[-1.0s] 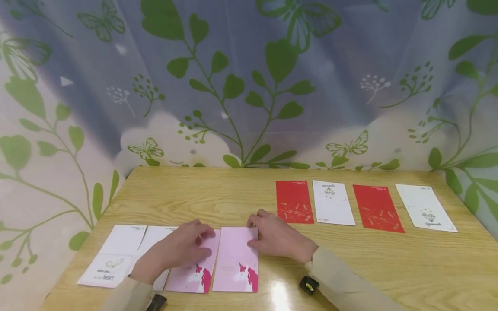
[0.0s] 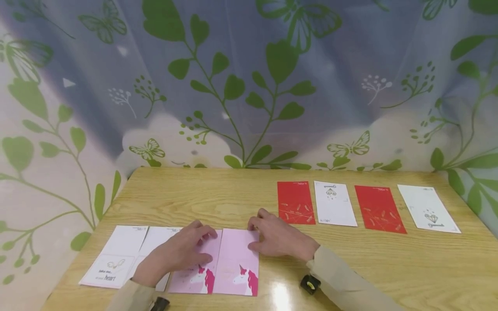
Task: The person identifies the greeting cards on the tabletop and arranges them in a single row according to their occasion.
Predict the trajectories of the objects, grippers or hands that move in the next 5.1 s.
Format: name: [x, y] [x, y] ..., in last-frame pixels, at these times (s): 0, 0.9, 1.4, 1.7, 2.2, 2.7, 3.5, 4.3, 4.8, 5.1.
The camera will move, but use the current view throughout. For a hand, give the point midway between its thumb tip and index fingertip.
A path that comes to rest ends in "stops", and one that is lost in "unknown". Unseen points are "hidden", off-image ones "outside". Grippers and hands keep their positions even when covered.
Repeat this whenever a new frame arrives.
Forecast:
left hand: [216, 245] [219, 245] [218, 234] [223, 206] [234, 192] [254, 190] [279, 192] [279, 193] [279, 189] [277, 183]
right hand: [249, 235] [247, 235] [252, 228] [260, 210] [277, 196] [294, 190] [299, 190] [298, 191] [299, 186] [299, 183]

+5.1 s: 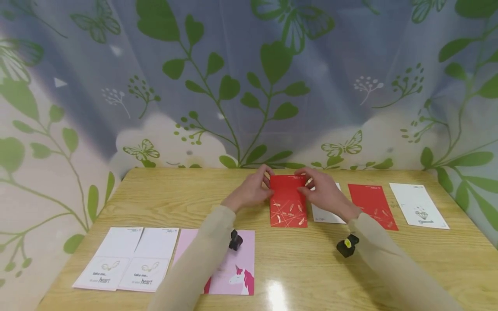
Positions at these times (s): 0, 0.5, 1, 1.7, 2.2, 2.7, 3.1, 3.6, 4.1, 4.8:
red greeting card with gold feathers: [288, 201] [288, 212] [289, 230] [288, 257] [286, 260] stops
left hand: [273, 183] [275, 189] [274, 203] [269, 226] [268, 228] stops
right hand: [294, 182] [296, 190] [296, 205] [291, 229] [290, 232] [288, 233] [291, 242] [291, 245] stops

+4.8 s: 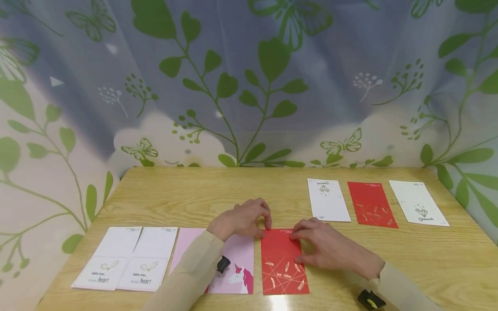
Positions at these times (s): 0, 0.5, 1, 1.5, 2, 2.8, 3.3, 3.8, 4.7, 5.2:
red greeting card with gold feathers: [372, 204] [372, 204] [372, 204] [372, 204] [372, 204] [374, 202] [376, 201] [375, 201] [371, 204] [361, 217]
left hand: [266, 229] [269, 227] [266, 229] [279, 190] [322, 192] [350, 191] [352, 192] [355, 182] [351, 180] [340, 189]
right hand: [290, 245] [301, 230] [325, 213] [343, 196] [360, 193] [372, 195] [373, 196] [376, 196] [376, 182] [365, 191]

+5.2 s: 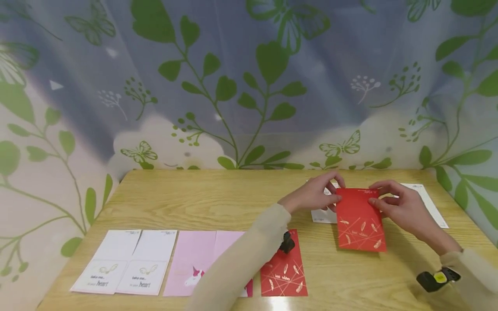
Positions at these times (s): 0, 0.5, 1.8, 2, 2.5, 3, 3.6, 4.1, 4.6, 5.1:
red greeting card with gold feathers: [360, 219] [350, 231] [328, 259] [328, 260] [327, 261] stops
left hand: [339, 191] [326, 202] [304, 228] [303, 229] [290, 232] [288, 247] stops
right hand: [364, 193] [353, 202] [328, 230] [327, 231] [328, 231] [320, 248] stops

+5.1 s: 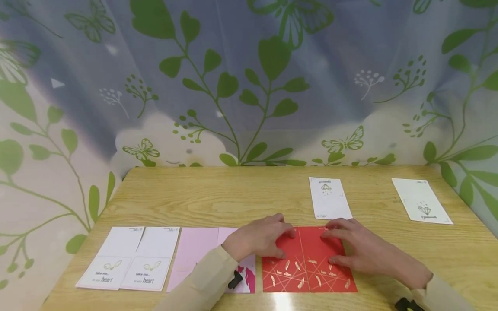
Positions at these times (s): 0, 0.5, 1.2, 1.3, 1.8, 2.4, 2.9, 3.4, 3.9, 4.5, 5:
white diamond greeting card: [329, 198] [329, 198] [329, 198] [329, 198] [330, 198] [329, 197] [333, 177] [349, 186] [363, 192] [380, 221] [380, 247]
left hand: [289, 244] [291, 205] [312, 188] [315, 187] [314, 185] [311, 182] [313, 170] [325, 172] [342, 184] [355, 194] [351, 217]
right hand: [320, 245] [327, 208] [332, 190] [332, 189] [331, 188] [331, 189] [343, 181] [355, 169] [367, 175] [377, 194] [370, 217]

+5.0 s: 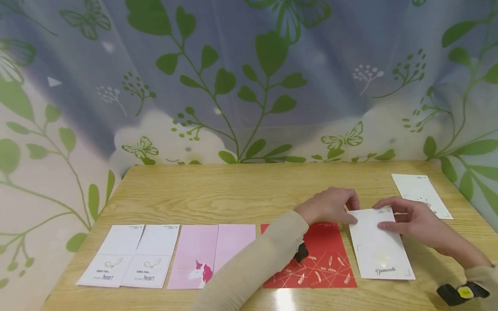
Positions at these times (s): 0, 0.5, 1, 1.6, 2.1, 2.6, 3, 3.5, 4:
white diamond greeting card: [380, 244] [379, 252] stops
left hand: [350, 213] [348, 222] [346, 222] [347, 222] [347, 222] [347, 222] [344, 197] [351, 184] [349, 190]
right hand: [370, 213] [366, 224] [364, 225] [365, 226] [366, 227] [365, 226] [371, 216] [388, 189] [409, 193]

